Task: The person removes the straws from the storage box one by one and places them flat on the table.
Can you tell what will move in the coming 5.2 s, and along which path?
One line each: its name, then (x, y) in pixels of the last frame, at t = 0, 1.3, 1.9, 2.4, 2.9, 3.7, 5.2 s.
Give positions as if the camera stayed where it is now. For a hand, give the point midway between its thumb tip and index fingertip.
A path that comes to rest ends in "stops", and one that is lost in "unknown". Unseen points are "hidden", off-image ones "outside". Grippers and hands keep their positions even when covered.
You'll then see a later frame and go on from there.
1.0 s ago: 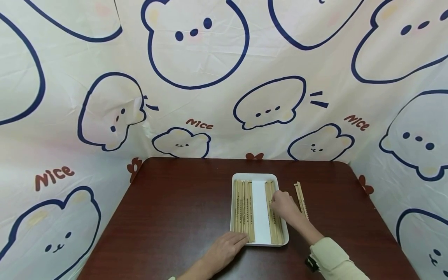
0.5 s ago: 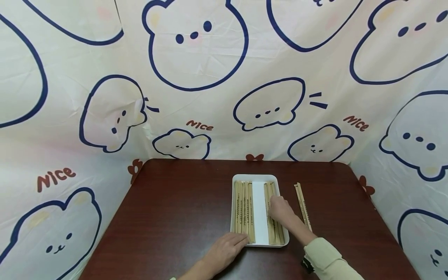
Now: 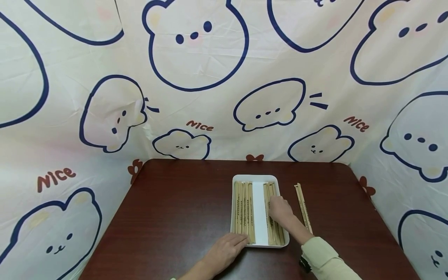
paper-wrapped straw: hidden (278, 211) (289, 207) (302, 210) (310, 212) stops
right hand: (269, 208) (274, 206) (285, 205) (298, 207) (305, 210) (309, 213) (301, 207)

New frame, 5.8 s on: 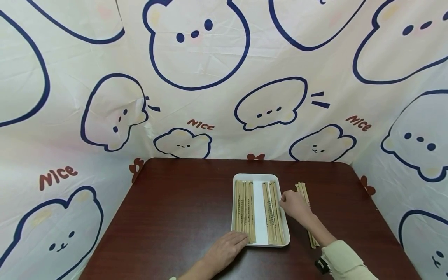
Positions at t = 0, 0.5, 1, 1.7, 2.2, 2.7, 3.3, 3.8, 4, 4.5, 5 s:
paper-wrapped straw: hidden hidden (270, 213) (269, 212) (269, 212) (271, 212) (273, 210) (282, 206) (287, 205) (299, 208) (302, 211)
right hand: (278, 204) (270, 206) (269, 209) (266, 209) (266, 209) (266, 210) (271, 208) (279, 204) (284, 204) (296, 206) (299, 209)

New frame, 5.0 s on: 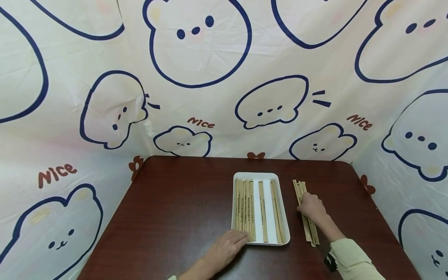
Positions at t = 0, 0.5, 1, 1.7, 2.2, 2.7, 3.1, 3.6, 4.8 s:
right hand: (299, 208) (298, 208) (300, 207) (283, 201) (269, 203) (263, 205) stops

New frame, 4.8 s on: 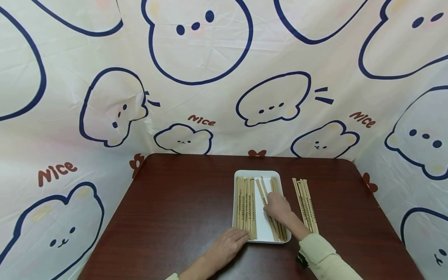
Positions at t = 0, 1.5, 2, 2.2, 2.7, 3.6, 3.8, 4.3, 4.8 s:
paper-wrapped straw: (270, 208) (283, 194) (287, 194) (289, 195) (300, 200) (303, 206) (302, 206) (300, 208) (298, 208)
right hand: (265, 207) (277, 194) (281, 193) (285, 195) (294, 200) (297, 204) stops

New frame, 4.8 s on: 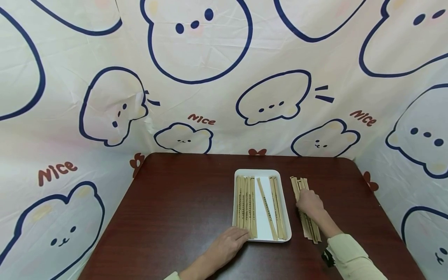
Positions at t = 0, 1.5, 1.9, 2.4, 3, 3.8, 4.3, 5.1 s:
paper-wrapped straw: (267, 208) (267, 208) (268, 208) (268, 208) (268, 205) (283, 194) (297, 197) (308, 206)
right hand: (298, 203) (266, 206) (265, 206) (264, 206) (262, 203) (277, 190) (292, 193) (304, 202)

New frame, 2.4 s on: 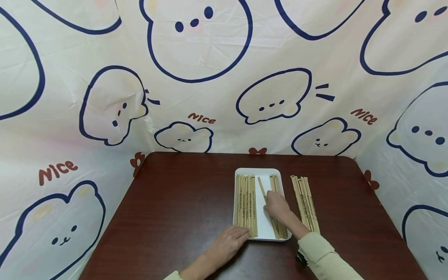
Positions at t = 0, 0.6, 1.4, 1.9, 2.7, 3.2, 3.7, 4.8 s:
paper-wrapped straw: (268, 207) (268, 204) (284, 193) (297, 196) (309, 205) stops
right hand: (265, 205) (263, 202) (278, 189) (292, 192) (305, 201) (306, 204) (306, 202) (276, 199)

